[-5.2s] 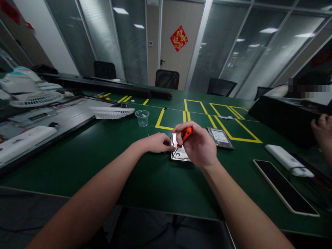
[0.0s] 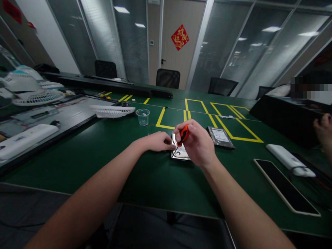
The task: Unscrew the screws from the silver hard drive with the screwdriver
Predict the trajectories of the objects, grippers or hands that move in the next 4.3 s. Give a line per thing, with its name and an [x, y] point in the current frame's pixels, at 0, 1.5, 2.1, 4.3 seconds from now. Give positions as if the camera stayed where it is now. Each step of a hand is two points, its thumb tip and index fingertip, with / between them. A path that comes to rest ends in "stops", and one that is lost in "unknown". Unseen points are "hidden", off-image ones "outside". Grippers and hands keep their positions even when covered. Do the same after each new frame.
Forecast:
right hand: [189, 125]/[184, 129] [188, 126]/[189, 129] [188, 126]/[192, 128] [189, 125]/[183, 129]

